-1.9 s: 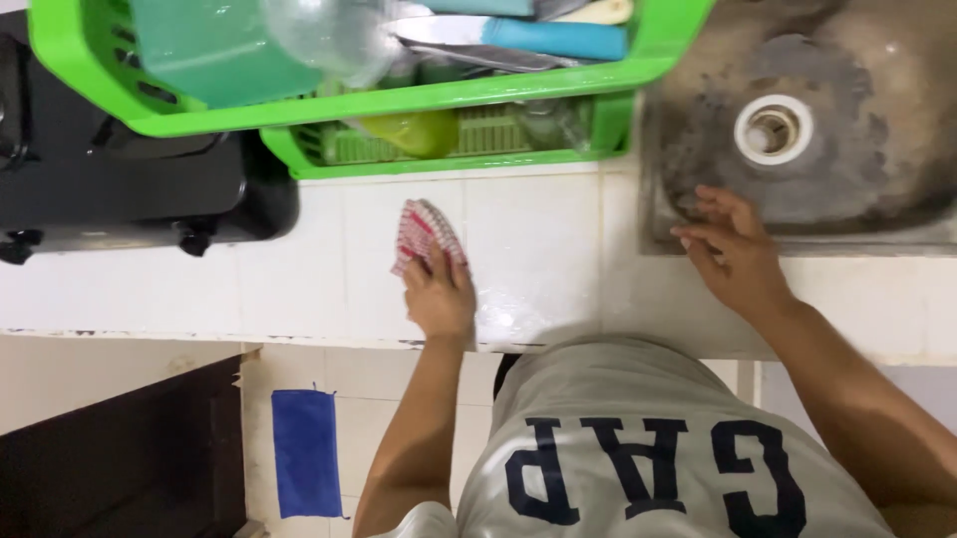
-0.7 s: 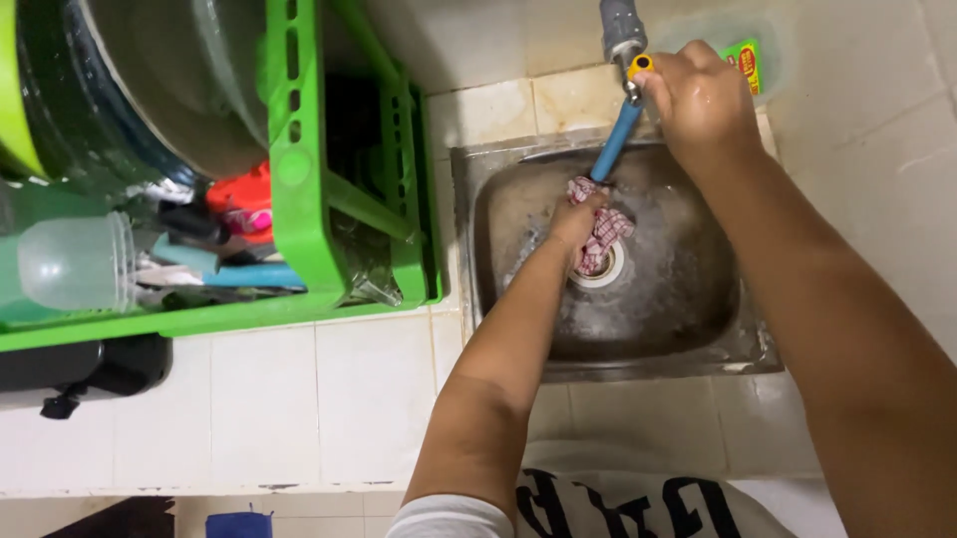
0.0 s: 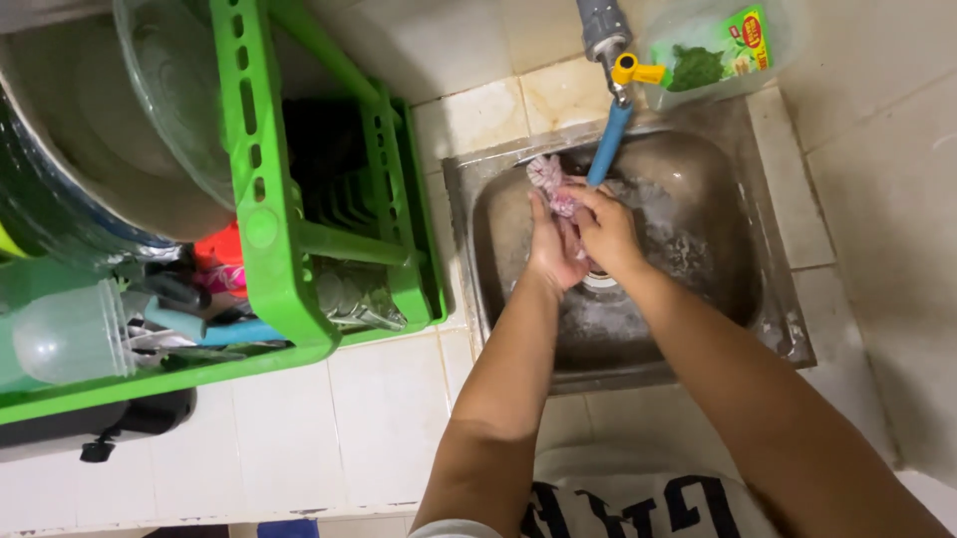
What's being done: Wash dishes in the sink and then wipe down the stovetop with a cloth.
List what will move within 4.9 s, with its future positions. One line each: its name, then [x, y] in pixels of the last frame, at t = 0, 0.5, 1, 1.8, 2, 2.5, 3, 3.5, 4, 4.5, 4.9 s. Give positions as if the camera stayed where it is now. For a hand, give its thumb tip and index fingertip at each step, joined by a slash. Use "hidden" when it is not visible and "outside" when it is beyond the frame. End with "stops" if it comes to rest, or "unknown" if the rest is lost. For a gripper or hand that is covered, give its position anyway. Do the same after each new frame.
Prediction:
red and white checked cloth: [556, 191] [576, 212] [568, 203] [583, 221] [584, 211] [573, 232] [557, 214] [598, 234] [566, 225] [572, 279] [588, 254]
left hand: [533, 192]/[589, 190] [565, 185]/[578, 199] [557, 183]/[575, 188] [558, 194]/[563, 199] [560, 204]/[555, 205] [557, 195]/[578, 214] [552, 197]/[542, 191] [557, 222]/[568, 227] [546, 208]/[543, 214] [570, 219]/[576, 242] [598, 269]/[608, 243]
right hand: [580, 210]/[563, 191] [578, 208]/[573, 201] [567, 214]/[561, 192] [595, 205]/[579, 196] [600, 210]/[591, 199] [554, 255]/[546, 245] [568, 191]/[553, 194] [637, 195]/[620, 194] [566, 230]/[557, 213] [577, 282]/[559, 271] [570, 243]/[548, 217]

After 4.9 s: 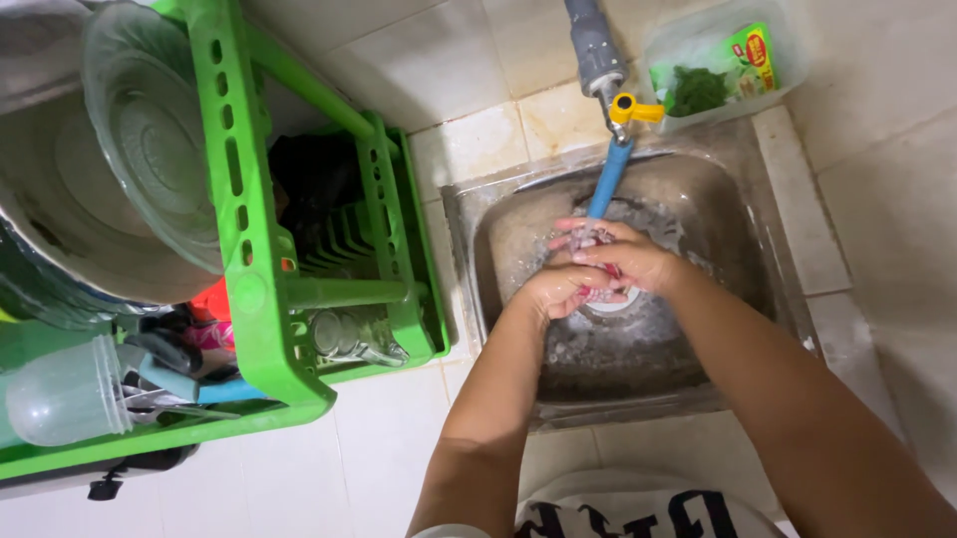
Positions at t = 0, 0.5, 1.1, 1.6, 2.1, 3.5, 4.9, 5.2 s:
red and white checked cloth: [598, 266] [574, 224] [606, 251] [607, 269] [627, 271] [482, 401] outside outside
yellow tap handle: [637, 109] [637, 109] [645, 96] [641, 92] [663, 82] hidden hidden hidden
left hand: [609, 282]/[620, 254] [614, 246]/[608, 236] [620, 241]/[622, 241] [618, 278]/[634, 274] [650, 308]/[646, 297] [489, 432]/[485, 389] outside outside
right hand: [580, 256]/[557, 228] [560, 206]/[566, 220] [644, 133]/[637, 71] [658, 107]/[646, 83] [619, 285]/[597, 245] [515, 407]/[523, 363] [252, 527]/[237, 505] outside

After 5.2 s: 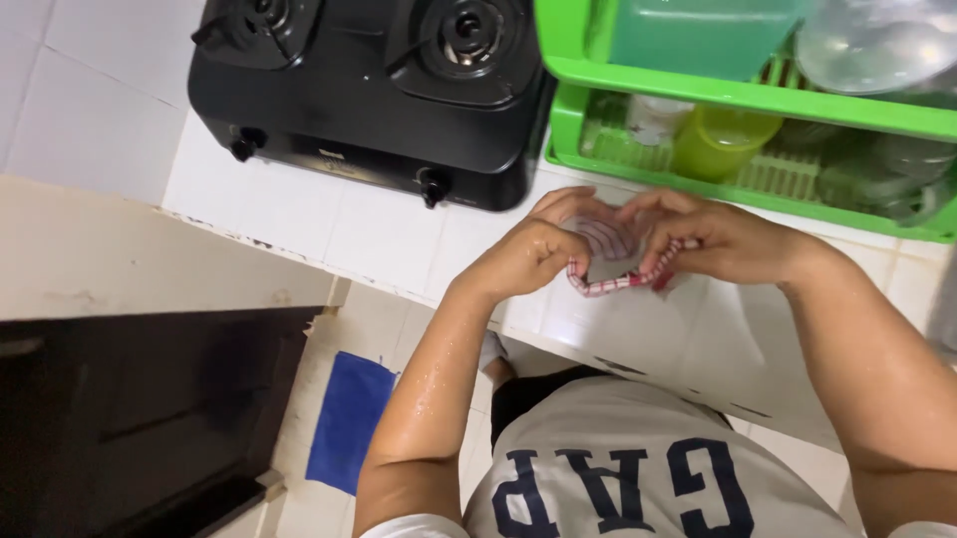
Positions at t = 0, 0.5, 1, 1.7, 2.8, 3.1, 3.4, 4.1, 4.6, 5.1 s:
red and white checked cloth: [621, 262] [437, 192] [400, 186] [306, 3] outside outside [366, 46] [381, 65] [272, 54] [451, 79]
left hand: [578, 264]/[575, 274] [365, 228]/[382, 204] [371, 199]/[352, 179] outside [243, 29]/[221, 4] [240, 19]/outside [241, 23]/outside [234, 31]/[217, 11] [227, 23]/[226, 17] [253, 20]/[239, 19]
right hand: [662, 278]/[648, 279] [467, 199]/[454, 191] [435, 184]/[416, 180] outside outside outside [341, 93]/[353, 48] [359, 117]/[363, 79] [248, 104]/[244, 78] [430, 124]/[444, 89]

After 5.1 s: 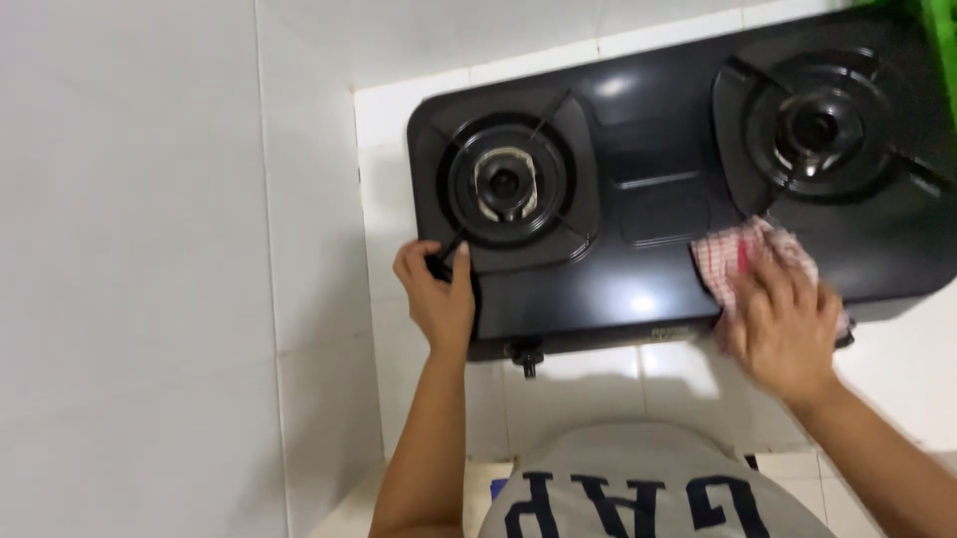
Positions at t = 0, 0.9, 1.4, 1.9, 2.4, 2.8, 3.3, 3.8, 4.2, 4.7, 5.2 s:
red and white checked cloth: [748, 262] [594, 98] [640, 273] [583, 235] [557, 238] [552, 286] [609, 257] [629, 221] [632, 232] [596, 265] [681, 259]
black square burner grate: [505, 181] [505, 181] [505, 181] [505, 181] [471, 184] [458, 196] [534, 204] [548, 219] [559, 219] [542, 221] [580, 273]
left hand: [464, 249]/[437, 249] [443, 246]/[429, 252] [449, 242]/[438, 240] [437, 243]/[429, 241] [426, 227]/[404, 223] [414, 258]/[445, 221] [475, 270]/[514, 244] [490, 269]/[529, 242] [489, 268]/[532, 238] [485, 260]/[523, 228] [493, 288]/[540, 249]
right hand: [733, 314]/[739, 273] [556, 65]/[566, 34] [619, 301]/[616, 258] [565, 208]/[559, 176] [538, 205]/[530, 183] [565, 305]/[553, 277] [617, 294]/[585, 264] [629, 268]/[613, 240] [625, 276]/[609, 252] [617, 306]/[597, 274] [699, 295]/[682, 279]

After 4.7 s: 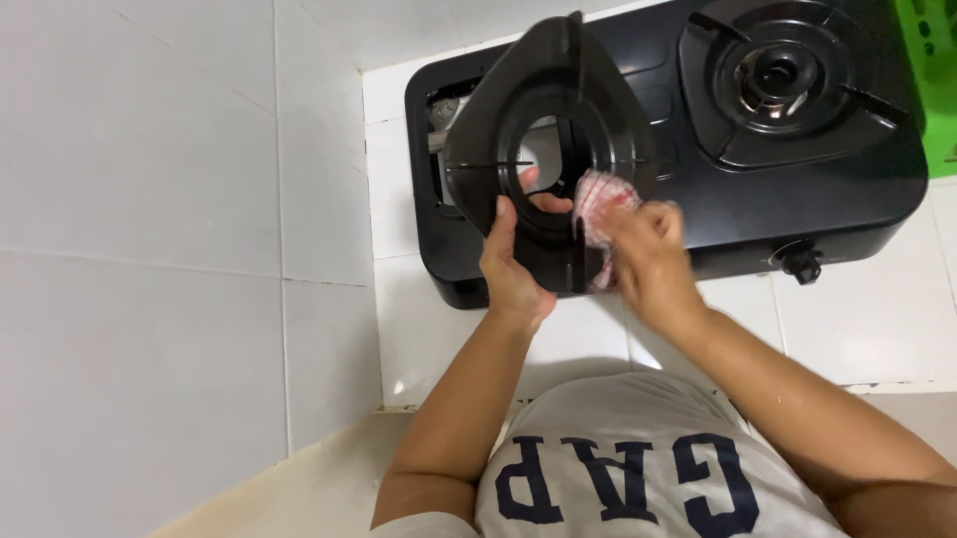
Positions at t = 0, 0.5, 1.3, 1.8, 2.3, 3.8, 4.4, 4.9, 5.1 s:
red and white checked cloth: [606, 209] [682, 191] [667, 223] [718, 236] [587, 202] [561, 292] [561, 228] [555, 274] [651, 273]
black square burner grate: [550, 161] [586, 203] [590, 223] [568, 242] [624, 286] [622, 149] [609, 144] [532, 139] [525, 148]
left hand: [501, 202]/[535, 174] [509, 224]/[550, 188] [529, 251]/[570, 206] [501, 256]/[542, 208] [546, 280]/[583, 292] [535, 191]/[591, 157] [525, 180]/[594, 161] [460, 180]/[514, 155] [433, 190]/[491, 154]
right hand: [628, 249]/[606, 216] [702, 225]/[683, 208] [715, 251]/[668, 247] [740, 256]/[708, 247] [625, 233]/[608, 243] [575, 255]/[563, 229] [573, 247]/[563, 200] [581, 305]/[563, 285] [673, 281]/[652, 259]

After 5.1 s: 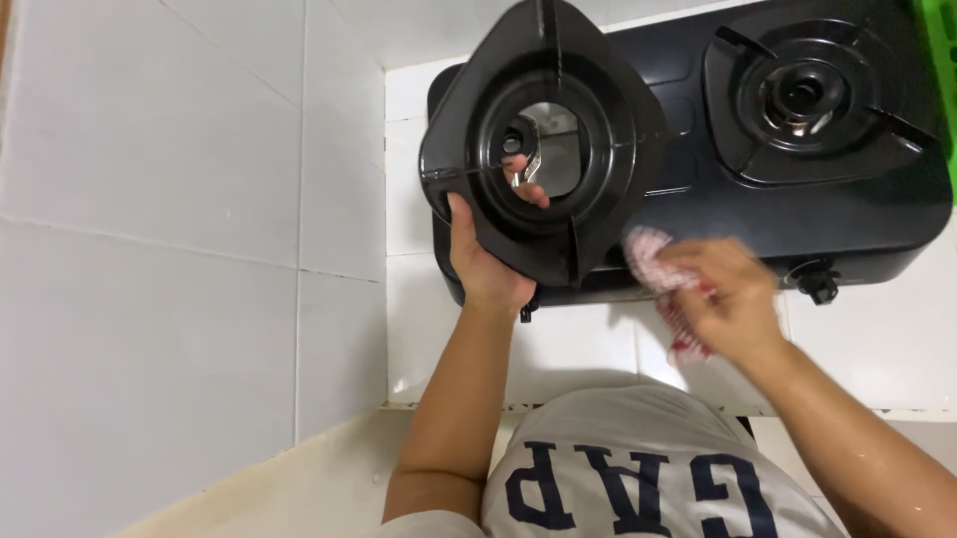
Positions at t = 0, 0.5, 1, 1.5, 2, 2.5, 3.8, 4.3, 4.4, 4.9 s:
red and white checked cloth: [665, 279] [650, 178] [622, 228] [678, 193] [711, 237] [689, 211] [611, 251] [712, 113] [693, 97] [638, 125]
black square burner grate: [541, 149] [578, 166] [574, 176] [615, 234] [558, 198] [571, 183] [612, 159] [632, 191] [646, 211] [637, 222]
left hand: [446, 190]/[506, 155] [493, 203]/[545, 174] [489, 206]/[543, 181] [503, 225]/[572, 216] [459, 201]/[514, 181] [474, 179]/[541, 160] [502, 171]/[569, 170] [513, 178]/[591, 198] [529, 182]/[598, 197] [519, 187]/[609, 208]
right hand: [688, 288]/[667, 266] [665, 222]/[642, 195] [643, 276]/[616, 245] [718, 224]/[677, 218] [747, 236]/[709, 219] [687, 234]/[698, 207] [625, 307]/[591, 278] [725, 138]/[729, 124] [687, 141]/[684, 112] [616, 213]/[600, 160]

